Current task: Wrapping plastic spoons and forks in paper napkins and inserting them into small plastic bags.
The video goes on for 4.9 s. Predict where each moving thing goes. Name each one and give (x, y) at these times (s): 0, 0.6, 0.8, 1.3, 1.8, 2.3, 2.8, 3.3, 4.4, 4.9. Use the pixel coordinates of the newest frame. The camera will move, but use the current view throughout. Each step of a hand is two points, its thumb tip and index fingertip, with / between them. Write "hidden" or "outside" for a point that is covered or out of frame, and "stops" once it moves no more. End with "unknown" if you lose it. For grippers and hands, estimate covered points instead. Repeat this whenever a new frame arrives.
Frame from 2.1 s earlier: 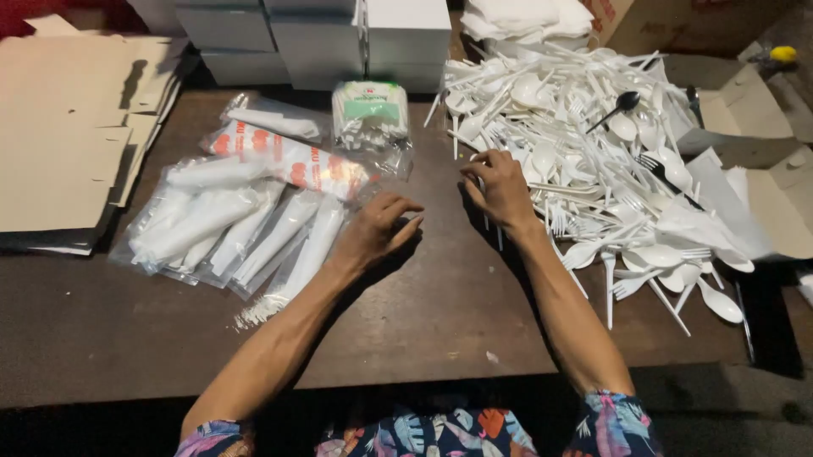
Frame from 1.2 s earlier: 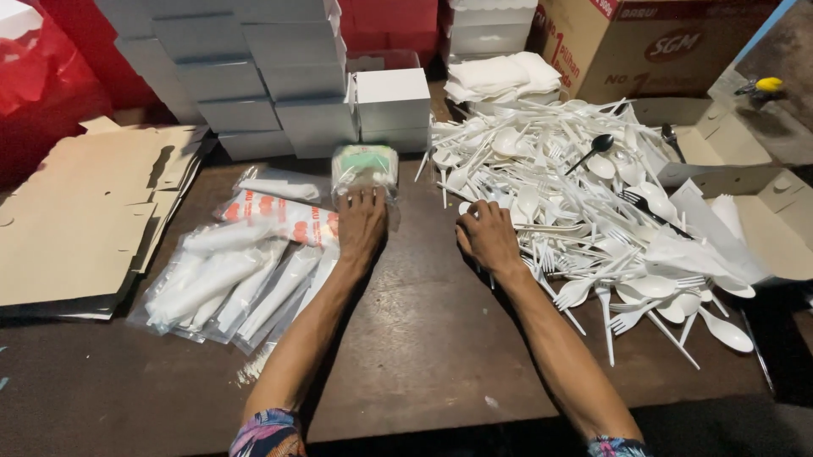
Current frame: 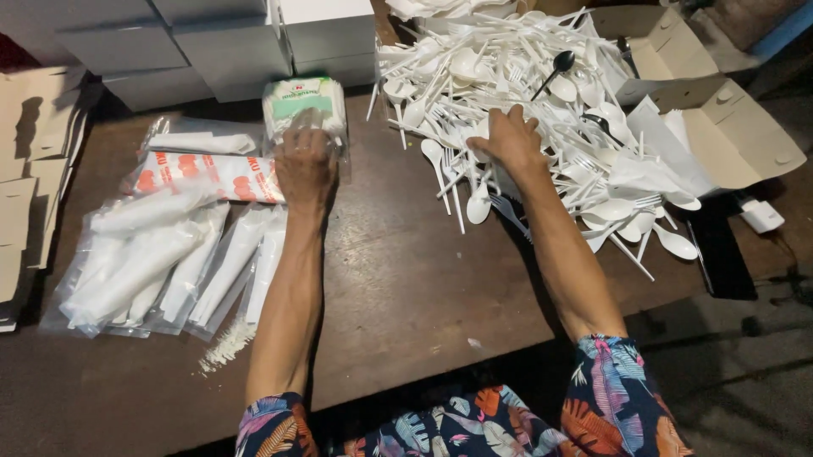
white plastic fork: hidden hidden hidden hidden hidden hidden hidden (625, 113) (603, 87) (596, 42)
left hand: (331, 144)/(325, 137) (340, 149)/(326, 134) (342, 149)/(327, 134) (331, 143)/(329, 120) (340, 149)/(338, 125) (348, 152)/(329, 121) (348, 157)/(333, 124) (353, 160)/(335, 125) (363, 172)/(350, 142) (409, 180)/(392, 158)
right hand: (471, 148)/(493, 123) (523, 93)/(521, 76) (528, 82)/(540, 95) (597, 47)/(596, 35) (553, 100)/(575, 101) (576, 81)/(581, 87) (625, 86)/(617, 77) (609, 137)/(607, 132) (588, 106)/(594, 101) (576, 65)/(598, 79)

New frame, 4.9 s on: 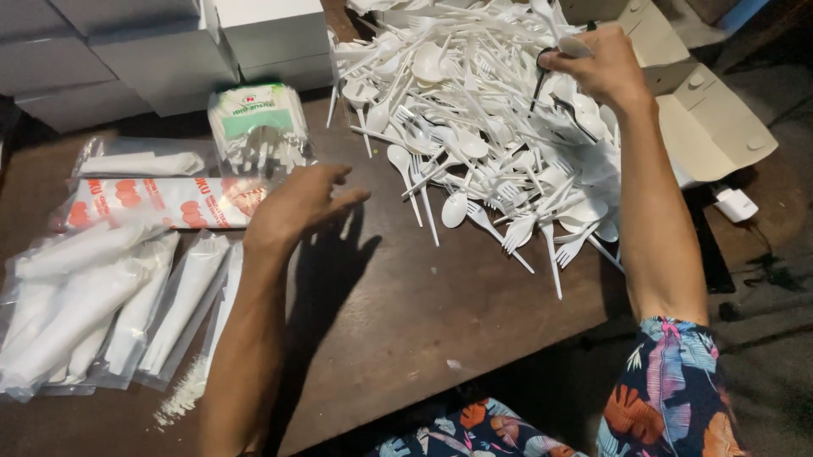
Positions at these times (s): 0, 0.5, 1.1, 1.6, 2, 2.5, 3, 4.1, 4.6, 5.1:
white plastic spoon: (574, 51) (425, 139) (396, 127) (365, 115) (323, 107) (273, 128) (265, 123) stops
white plastic fork: (559, 36) (407, 118) (367, 119) (354, 129) (316, 110) (266, 129) (258, 123) stops
left hand: (368, 197)/(350, 172) (417, 101)/(430, 112) (359, 103)/(396, 124) (360, 116)/(370, 150) (323, 127)/(349, 134) (279, 134)/(297, 139) (271, 133)/(291, 135) stops
right hand: (539, 61)/(563, 74) (416, 162)/(443, 170) (398, 110)/(377, 85) (362, 106)/(362, 102) (351, 94)/(347, 85) outside (406, 9)/outside outside outside outside

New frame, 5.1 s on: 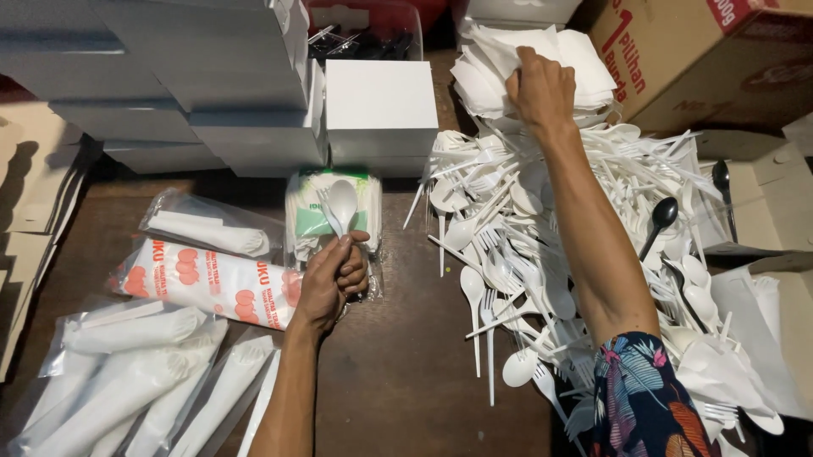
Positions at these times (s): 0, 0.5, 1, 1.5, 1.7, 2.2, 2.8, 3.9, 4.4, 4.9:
white plastic spoon: (343, 223) (343, 222) (338, 221) (338, 220) (335, 222) (299, 173) hidden (273, 344) (252, 335) (253, 343)
white plastic fork: (335, 225) (335, 224) (330, 222) (330, 221) (328, 223) (286, 180) hidden (258, 348) (235, 341) (238, 349)
small stack of white paper napkins: (508, 57) (507, 56) (515, 59) (538, 24) (547, 41) (464, 211) (373, 391) (411, 369) (414, 375) (399, 422)
single white paper napkin: hidden hidden hidden hidden hidden hidden hidden hidden (427, 318) (438, 300)
left hand: (348, 238)/(366, 237) (346, 239)/(365, 236) (343, 239)/(361, 236) (342, 235)/(361, 234) (340, 235)/(360, 233) (303, 195)/(333, 187) (249, 209)/(285, 200) (268, 365)/(293, 362) (247, 357)/(276, 354) (251, 359)/(272, 367)
right hand: (521, 73)/(521, 56) (506, 81)/(510, 67) (535, 76)/(532, 47) (584, 59)/(576, 16) (575, 59)/(582, 53) (503, 178)/(517, 147) (398, 386)/(376, 385) (414, 375)/(409, 349) (420, 376)/(415, 337) (452, 299)/(458, 263)

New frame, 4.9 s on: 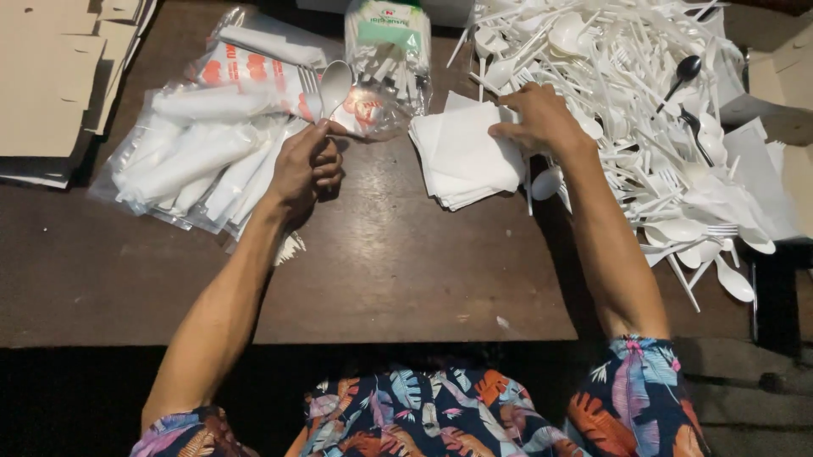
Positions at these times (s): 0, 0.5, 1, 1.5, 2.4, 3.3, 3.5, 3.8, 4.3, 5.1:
white plastic spoon: (329, 105) (322, 101) (321, 98) (323, 97) (326, 101) (324, 101) (332, 97) (331, 96) (342, 74) (441, 92)
white plastic fork: (316, 108) (309, 103) (306, 101) (306, 100) (310, 104) (309, 104) (315, 109) (313, 104) (330, 77) (360, 121)
small stack of white paper napkins: (466, 152) (466, 152) (466, 152) (466, 152) (465, 150) (473, 107) stops
single white paper napkin: (476, 142) (481, 123) (445, 171) (415, 228) stops
left hand: (326, 119)/(341, 137) (319, 116)/(332, 132) (319, 115)/(331, 130) (320, 118)/(334, 132) (323, 116)/(337, 131) (323, 118)/(339, 133) (328, 123)/(343, 138) (328, 114)/(337, 131) (336, 75)/(356, 82) (369, 130)/(394, 125)
right hand: (493, 133)/(499, 106) (503, 98)/(509, 93) (469, 158)/(456, 141) (428, 210)/(428, 196) (465, 138)/(450, 105) (486, 84)/(485, 68) (480, 98)/(483, 67) (469, 87)/(474, 56) (389, 115)/(380, 98) (436, 123)/(436, 112)

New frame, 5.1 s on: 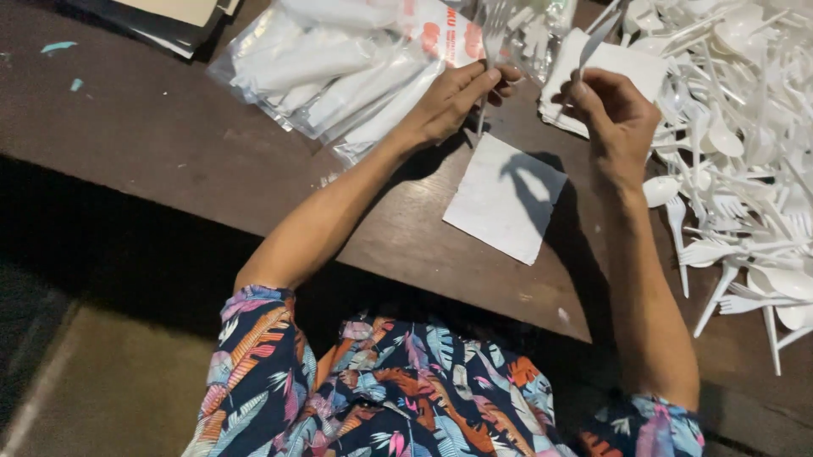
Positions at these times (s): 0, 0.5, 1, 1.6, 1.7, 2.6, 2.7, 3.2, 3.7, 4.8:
white plastic spoon: (587, 53) (503, 188) (497, 193) (498, 196) (498, 195) (498, 195) (498, 195) (496, 196) (496, 193) (495, 187)
white plastic fork: (489, 63) (479, 61) (477, 68) (494, 87) (503, 98) (506, 175) (504, 176) (501, 190) (503, 189) (502, 184)
left hand: (498, 74)/(520, 78) (493, 70)/(512, 80) (489, 75)/(499, 84) (511, 102)/(511, 96) (523, 116)/(521, 100) (494, 151)/(493, 132) (494, 152)/(490, 135) (502, 146)/(504, 126) (499, 138)/(494, 126) (529, 142)/(539, 113)
right hand: (572, 85)/(574, 74) (519, 190)/(504, 178) (517, 193)/(507, 178) (523, 190)/(524, 180) (544, 159)/(555, 142) (557, 161)/(551, 152) (551, 171)/(548, 161) (542, 184)/(536, 177) (532, 191)/(536, 182) (543, 188)/(557, 161)

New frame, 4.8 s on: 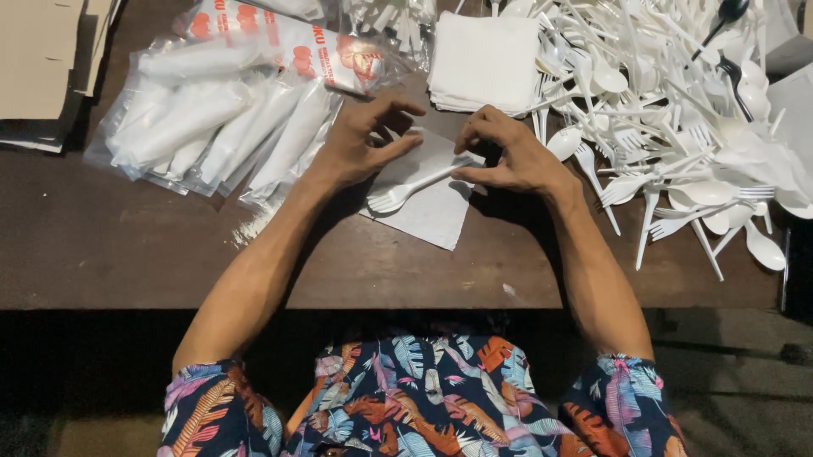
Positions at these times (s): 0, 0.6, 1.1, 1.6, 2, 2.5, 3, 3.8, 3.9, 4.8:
white plastic spoon: (414, 189) hidden hidden hidden hidden hidden hidden (430, 83) (430, 85) (458, 77)
white plastic fork: (417, 185) hidden hidden hidden hidden hidden hidden (431, 83) (430, 85) (458, 78)
single white paper napkin: (422, 190) (426, 204) (434, 209) (435, 217) (423, 208) (427, 210) (421, 202) (410, 102) (410, 101) (431, 93)
left hand: (423, 142)/(422, 112) (439, 179)/(447, 159) (438, 209)/(446, 198) (440, 221)/(441, 213) (430, 173)/(424, 172) (427, 191)/(413, 181) (431, 173)/(425, 139) (439, 124)/(421, 116) (439, 121)/(420, 117) (396, 90)/(396, 89)
right hand: (455, 178)/(460, 149) (454, 172)/(447, 154) (461, 165)/(448, 155) (449, 179)/(446, 172) (448, 178)/(445, 174) (444, 186)/(441, 176) (447, 186)/(455, 171) (427, 135)/(437, 132) (426, 138)/(436, 133) (446, 128)/(455, 119)

